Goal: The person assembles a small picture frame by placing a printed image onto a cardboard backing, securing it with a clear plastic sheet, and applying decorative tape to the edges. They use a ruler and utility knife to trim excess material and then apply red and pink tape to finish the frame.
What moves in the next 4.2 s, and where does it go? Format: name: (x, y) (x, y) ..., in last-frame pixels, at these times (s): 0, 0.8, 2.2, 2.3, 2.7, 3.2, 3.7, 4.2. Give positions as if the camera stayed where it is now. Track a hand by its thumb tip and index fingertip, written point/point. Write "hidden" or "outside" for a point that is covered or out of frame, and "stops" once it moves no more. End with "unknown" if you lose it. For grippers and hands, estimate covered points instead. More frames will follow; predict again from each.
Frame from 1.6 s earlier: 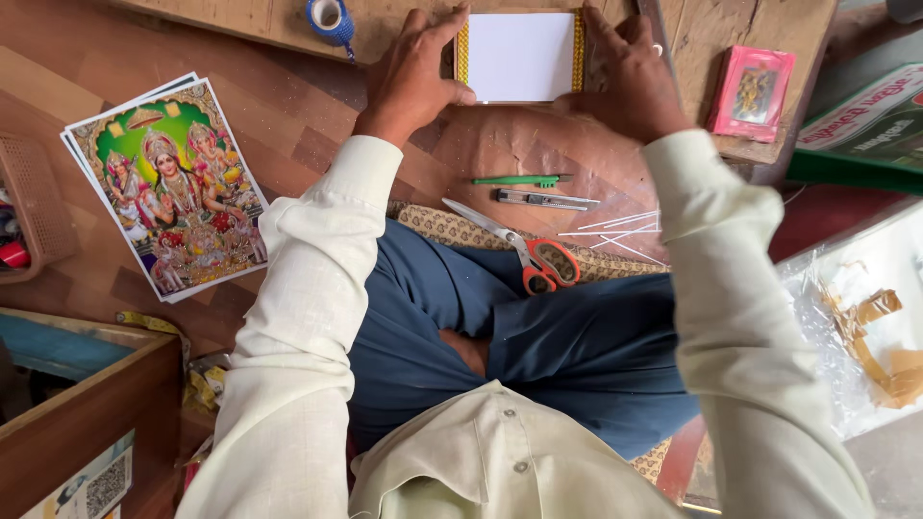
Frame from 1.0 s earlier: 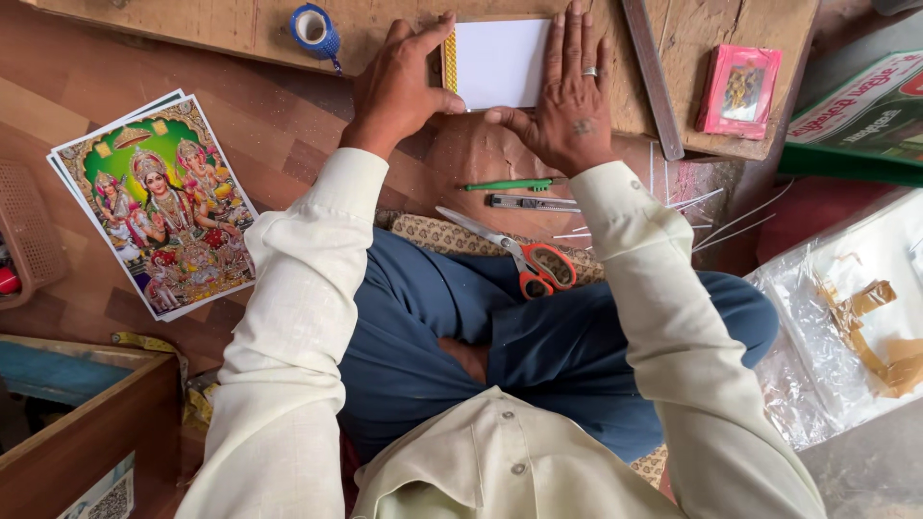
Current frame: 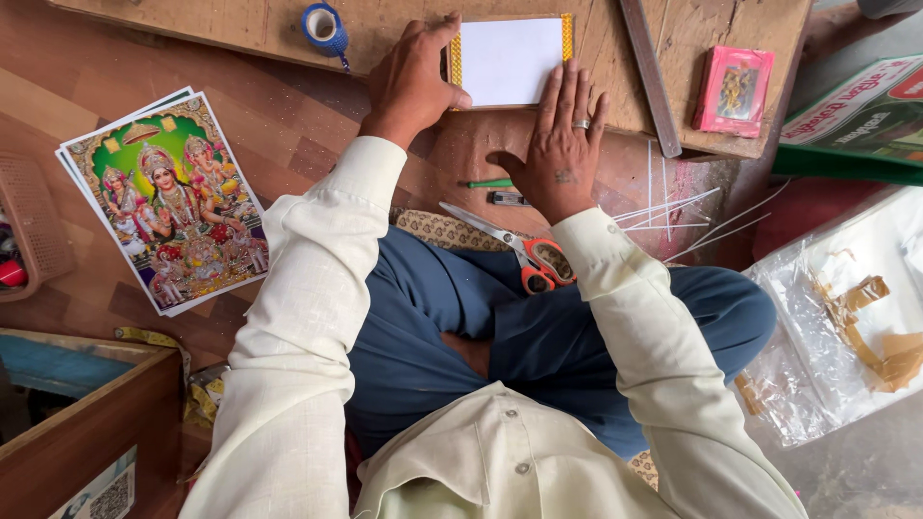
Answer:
left hand: (465, 108)/(454, 15) (462, 121)/(440, 40) (473, 94)/(448, 43) (478, 126)/(461, 67) (466, 119)/(462, 79) (472, 119)/(458, 87) (462, 112)/(468, 61) (469, 130)/(468, 70)
right hand: (484, 155)/(565, 64) (549, 114)/(559, 75) (553, 110)/(576, 74) (546, 126)/(572, 81) (550, 116)/(565, 84) (553, 115)/(560, 83) (561, 125)/(557, 52) (580, 117)/(601, 59)

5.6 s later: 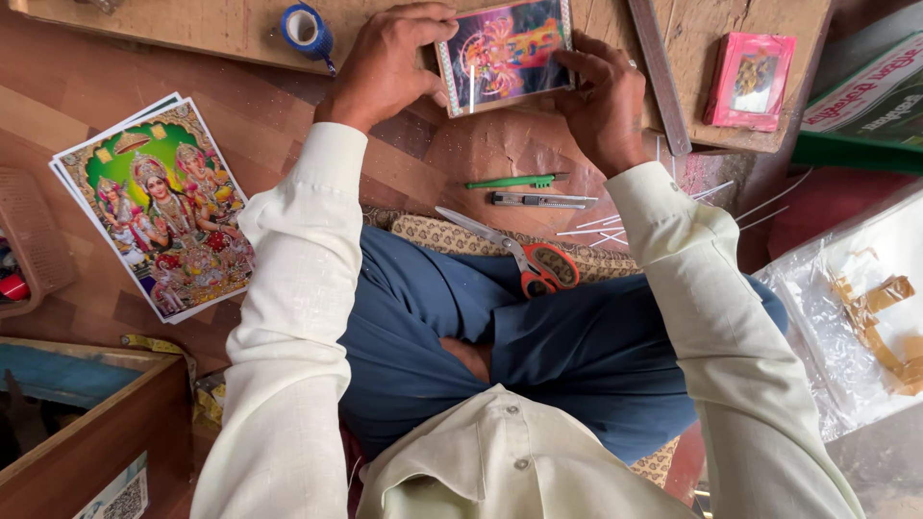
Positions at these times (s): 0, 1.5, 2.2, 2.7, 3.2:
small deity picture with clear cover and taped edges: (506, 53) (510, 49) (494, 49) (499, 48) (488, 45)
long dark metal ruler: (656, 63) hidden hidden (657, 42) (582, 80)
left hand: (436, 90)/(451, 29) (453, 50)/(445, 14) (539, 51)/outside (544, 42)/outside (568, 66)/outside
right hand: (556, 98)/(561, 51) (567, 104)/(550, 23) (568, 23)/(568, 6) (625, 59)/(644, 30) (540, 119)/(563, 111)

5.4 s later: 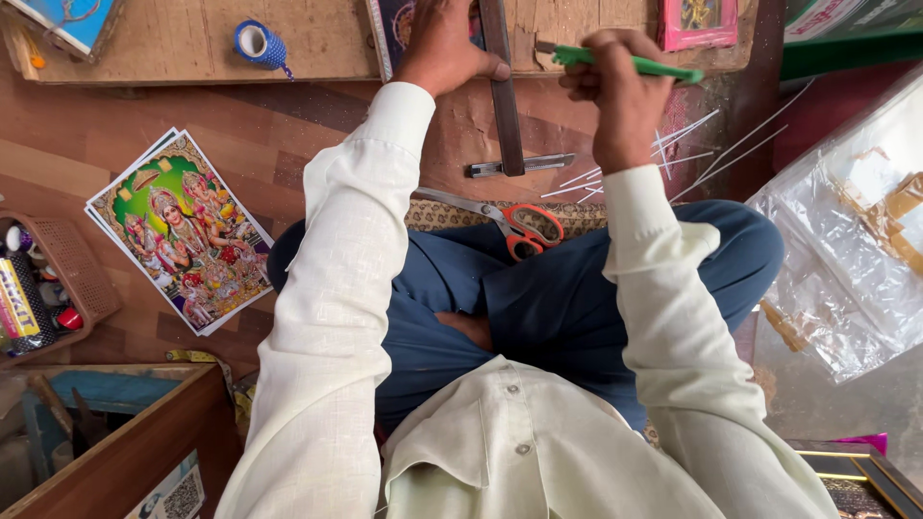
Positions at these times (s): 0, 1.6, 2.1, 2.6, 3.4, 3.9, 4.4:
small deity picture with clear cover and taped edges: hidden (438, 36) (440, 39) (444, 34) (450, 24) (475, 36) (467, 50)
long dark metal ruler: hidden (505, 77) (507, 82) (519, 60) (544, 17) outside outside
green-handled cutter: (623, 62) hidden hidden (577, 54) (610, 3) (609, 19) (604, 25)

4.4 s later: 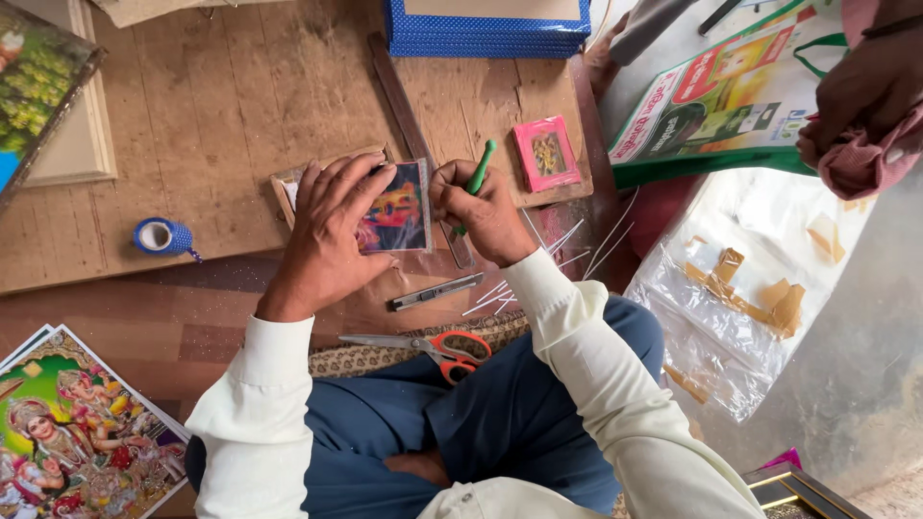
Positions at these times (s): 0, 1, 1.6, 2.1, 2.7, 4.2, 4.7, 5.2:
small deity picture with clear cover and taped edges: (368, 211) (363, 194) (368, 194) (370, 157) (370, 179) (372, 190) (355, 147) (361, 148)
green-handled cutter: (476, 183) (508, 169) (483, 187) (496, 184) (494, 220) (477, 238) (517, 137) (505, 138)
left hand: (394, 260)/(393, 168) (404, 238)/(382, 150) (400, 236)/(384, 148) (299, 167)/(322, 157) (311, 187)/(324, 179) (319, 193)/(334, 187) (321, 175)/(323, 157) (322, 176)/(328, 160)
right hand: (445, 197)/(438, 194) (480, 169)/(472, 175) (436, 194)/(436, 196) (457, 174)/(454, 177) (449, 182)/(445, 178) (451, 202)/(450, 199) (487, 156)/(483, 152) (472, 150)/(477, 152)

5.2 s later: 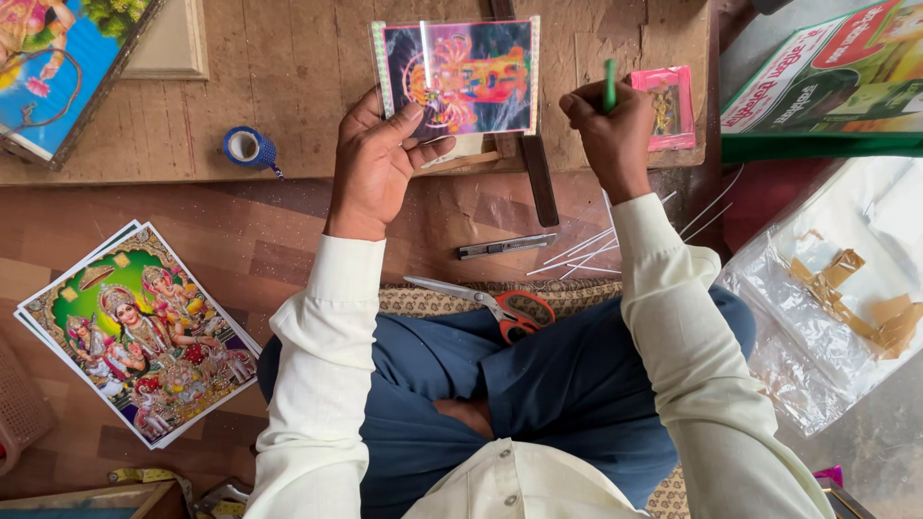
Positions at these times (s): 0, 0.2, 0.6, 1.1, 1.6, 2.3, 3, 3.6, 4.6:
small deity picture with clear cover and taped edges: (457, 78) (460, 88) (469, 108) (459, 129) (447, 106) (456, 87) (429, 119) (432, 120) (436, 123)
small wooden frame backing: (450, 130) (450, 130) (450, 130) (450, 130) (450, 130) (450, 130) (450, 130) (450, 130) (425, 136)
green-handled cutter: (609, 87) (622, 111) (590, 170) (571, 195) (601, 156) (598, 136) (497, 164) (503, 158) (497, 170)
left hand: (412, 104)/(420, 87) (411, 105)/(421, 88) (409, 117)/(425, 111) (392, 126)/(410, 123) (388, 122)/(402, 106) (404, 114)/(415, 94) (399, 136)/(376, 107) (394, 188)/(381, 81) (405, 189)/(391, 96)
right hand: (569, 96)/(573, 100) (570, 101)/(571, 90) (551, 115)/(551, 108) (545, 148)/(537, 144) (583, 124)/(583, 121) (554, 119)/(544, 131) (484, 169)/(489, 134) (491, 159)/(488, 136) (493, 161)/(493, 146)

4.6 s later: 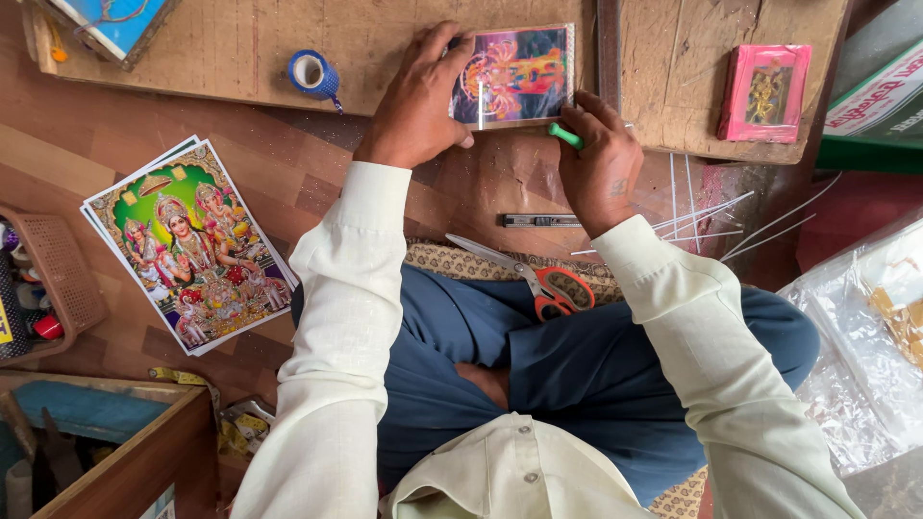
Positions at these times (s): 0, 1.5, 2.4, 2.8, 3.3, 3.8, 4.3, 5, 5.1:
small deity picture with clear cover and taped edges: (511, 76) (510, 77) (465, 41) (471, 40) (482, 53) (482, 48) (484, 39) (491, 49) (492, 49)
small wooden frame backing: (509, 84) (509, 80) (465, 46) (470, 43) (482, 56) (482, 51) (483, 41) (492, 50) (492, 51)
long dark metal ruler: (609, 79) (615, 92) (665, 55) (656, 37) stops
green-handled cutter: (568, 137) (638, 93) (604, 101) (773, 53) (558, 178) (512, 206) stops
clear offcut strip: hidden hidden hidden (728, 17) (708, 18) stops
left hand: (465, 144)/(468, 40) (494, 128)/(501, 67) (466, 113)/(454, 32) (474, 105)/(460, 30) (483, 101)/(480, 37) (438, 121)/(413, 66) (440, 101)/(443, 95) (435, 56)/(427, 14) (441, 63)/(428, 13)
right hand: (563, 128)/(567, 111) (615, 113)/(640, 75) (610, 112)/(617, 84) (747, 67)/(742, 51) (561, 182)/(571, 165) (548, 118)/(554, 86) (547, 75)/(550, 58) (424, 130)/(469, 10) (448, 108)/outside

